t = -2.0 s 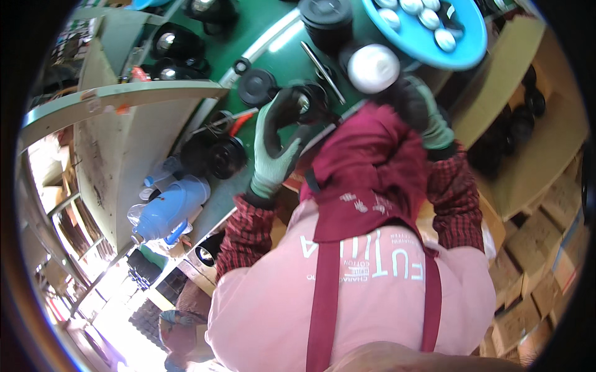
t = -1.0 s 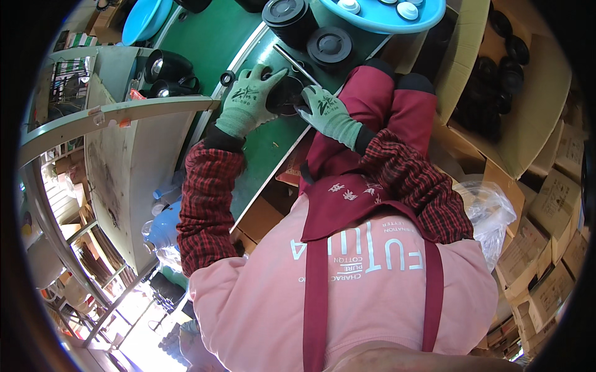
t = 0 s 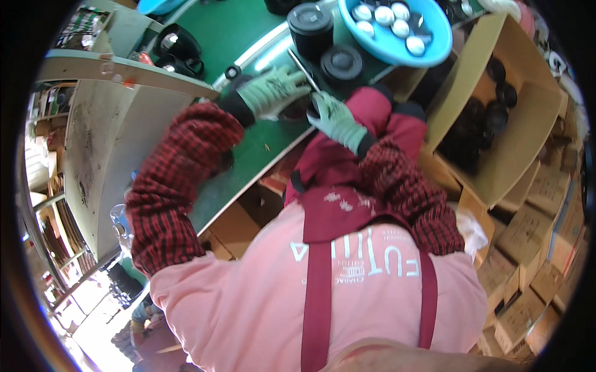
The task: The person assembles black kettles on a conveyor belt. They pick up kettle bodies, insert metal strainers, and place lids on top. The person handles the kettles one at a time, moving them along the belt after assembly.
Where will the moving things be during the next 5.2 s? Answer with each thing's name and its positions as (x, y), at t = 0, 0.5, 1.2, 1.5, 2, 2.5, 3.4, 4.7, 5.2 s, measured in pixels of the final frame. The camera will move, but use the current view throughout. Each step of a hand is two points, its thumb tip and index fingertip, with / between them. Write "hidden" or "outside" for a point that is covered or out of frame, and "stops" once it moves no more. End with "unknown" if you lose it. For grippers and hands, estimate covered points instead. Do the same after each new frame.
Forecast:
black kettle body: (294, 104) (294, 118) (257, 4) stops
black kettle body: (179, 65) (179, 65) (179, 65) (176, 71) (253, 33) (341, 147) (317, 160) (273, 183) (273, 185)
left hand: (288, 112)/(309, 81) (271, 124)/(298, 92) (232, 16)/outside (195, 66)/(178, 65) (249, 79)/(258, 69) (295, 175)/(316, 135) (292, 166)/(295, 145) (263, 189)/(270, 176) (263, 190)/(270, 176)
right hand: (310, 113)/(316, 98) (309, 118)/(308, 101) (331, 128)/(331, 110) (338, 132)/(338, 116) (323, 94)/(322, 63) (377, 138)/(376, 130) (359, 146)/(350, 138) (255, 133)/(250, 118) (245, 148)/(241, 128)

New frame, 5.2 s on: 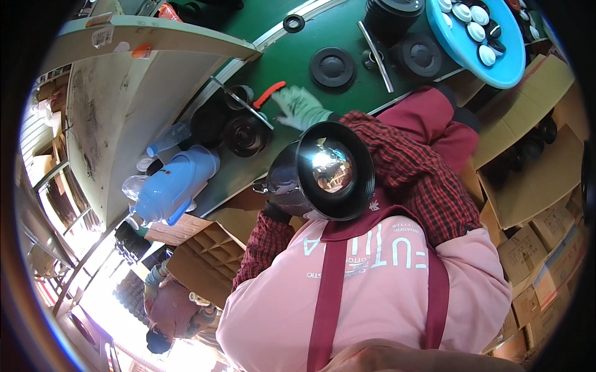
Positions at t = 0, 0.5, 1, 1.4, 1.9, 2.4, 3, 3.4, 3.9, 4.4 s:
black kettle body: (317, 174) (301, 142) (360, 141) (366, 132) (433, 174) (430, 172) (425, 171) (429, 156) (428, 163) (435, 169)
round black kettle base: (332, 69) (350, 73) (445, 160) (464, 171) (456, 161) (471, 171) (485, 220) (503, 188) (484, 191) (494, 190)
left hand: (305, 178)/(311, 160) (311, 170)/(308, 143) (341, 160)/(351, 132) (328, 155)/(334, 127) (376, 152)/(384, 117) (369, 136)/(380, 112) (394, 160)/(410, 142) (381, 145)/(395, 126) stops
right hand: (281, 119)/(278, 96) (341, 84)/(348, 40) (426, 193)/(455, 130) (459, 190)/(480, 148) (465, 153)/(453, 125) (477, 177)/(477, 152) (462, 241)/(507, 200) (515, 210)/(519, 169) (480, 210)/(503, 170) (492, 214)/(512, 167)

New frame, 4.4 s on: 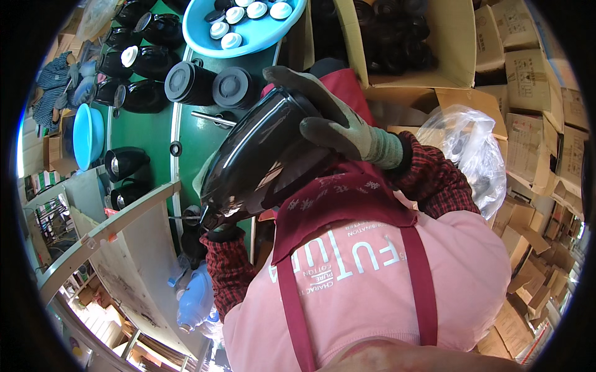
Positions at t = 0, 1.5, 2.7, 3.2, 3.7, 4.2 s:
black kettle body: (261, 156) (272, 153) (273, 144) (274, 148) (227, 158) (208, 275)
round black kettle base: (303, 107) (322, 108) (325, 107) (342, 96) (330, 94) (238, 183)
left hand: (245, 175)/(240, 154) (232, 163)/(221, 139) (246, 165)/(239, 137) (239, 161)/(238, 135) (258, 182)/(271, 168) (223, 250)/(229, 252)
right hand: (306, 130)/(276, 79) (311, 104)/(293, 86) (325, 107)/(301, 79) (347, 83)/(323, 71) (360, 60)/(327, 63) (237, 176)/(238, 169)

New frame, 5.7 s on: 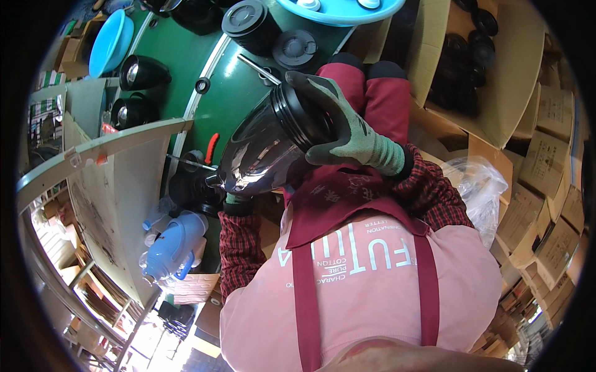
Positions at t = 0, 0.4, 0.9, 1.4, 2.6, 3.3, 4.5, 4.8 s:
black kettle body: (263, 151) (270, 143) (287, 141) (288, 143) (302, 120) (303, 107) (385, 131) (365, 122)
round black kettle base: (304, 115) (330, 115) (351, 112) (357, 101) (368, 93) (367, 79) hidden hidden
left hand: (275, 166)/(262, 140) (269, 161)/(258, 134) (263, 159)/(257, 135) (237, 151)/(240, 128) (271, 136)/(269, 114) (255, 128)/(258, 112) (382, 173)/(380, 145) (387, 165)/(346, 78)
right hand: (306, 163)/(293, 77) (324, 165)/(319, 76) (339, 126)/(329, 75) (351, 103)/(335, 67) (365, 90)/(347, 60) (360, 77)/(341, 52) (384, 138)/(381, 102) (413, 107)/(388, 93)

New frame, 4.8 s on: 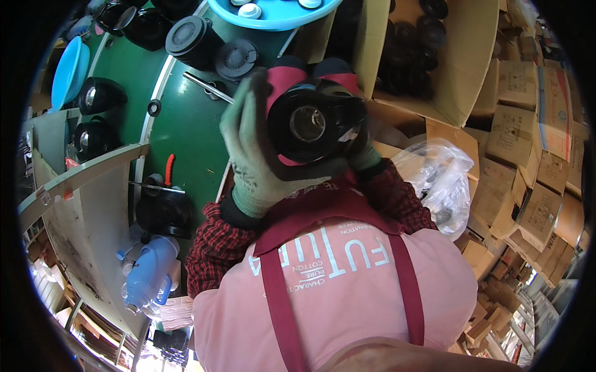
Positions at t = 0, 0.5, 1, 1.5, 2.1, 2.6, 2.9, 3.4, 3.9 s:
metal T-handle socket wrench: (210, 88) (215, 89) (297, 79) (318, 85) (318, 93) (310, 92) (297, 106) (308, 74) (305, 76)
left hand: (331, 163)/(271, 82) (214, 100)/(215, 76) (262, 92)/(272, 73) (295, 93)/(310, 78) (307, 96)/(313, 85) (327, 74)/(334, 55) (317, 73)/(306, 69) (315, 106)/(313, 77) (311, 108)/(306, 81)
right hand: (359, 101)/(333, 90) (301, 119)/(287, 100) (363, 56)/(340, 46) (357, 58)/(330, 55) (335, 111)/(326, 108) (267, 142)/(259, 136) (262, 55)/(246, 40) (267, 48)/(262, 43) (303, 41)/(281, 36)

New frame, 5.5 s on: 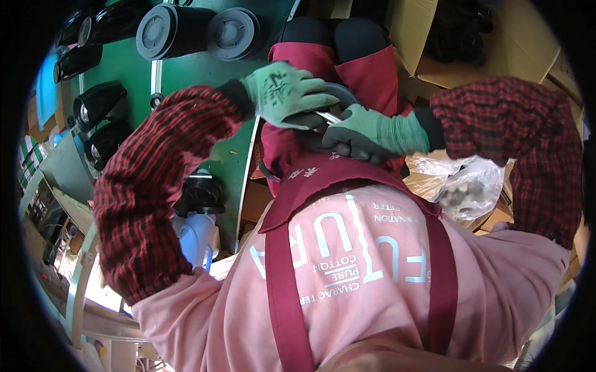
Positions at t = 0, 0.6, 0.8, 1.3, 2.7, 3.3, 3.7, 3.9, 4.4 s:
black kettle body: (321, 126) (321, 126) (321, 126) (346, 119) (267, 183) (268, 198) (208, 151) (198, 141) (195, 129)
round black kettle base: (332, 107) (332, 107) (332, 107) (355, 107) (257, 169) (259, 188) hidden hidden hidden
metal T-handle socket wrench: (328, 116) (351, 110) (353, 106) (434, 93) (195, 109) stops
left hand: (311, 123)/(337, 99) (359, 97)/(392, 81) (355, 72)/(382, 46) (350, 135)/(348, 106) (297, 172)/(264, 169) (305, 216)/(216, 159) (177, 176)/(174, 143) (187, 153)/(188, 124) (217, 142)/(184, 133)
right hand: (322, 143)/(333, 147) (337, 138)/(341, 149) (343, 120)/(349, 143) (426, 93)/(415, 103) (275, 158)/(265, 152) (295, 182)/(289, 176) (256, 162)/(227, 122) (255, 153)/(234, 131) (239, 140)/(229, 117)

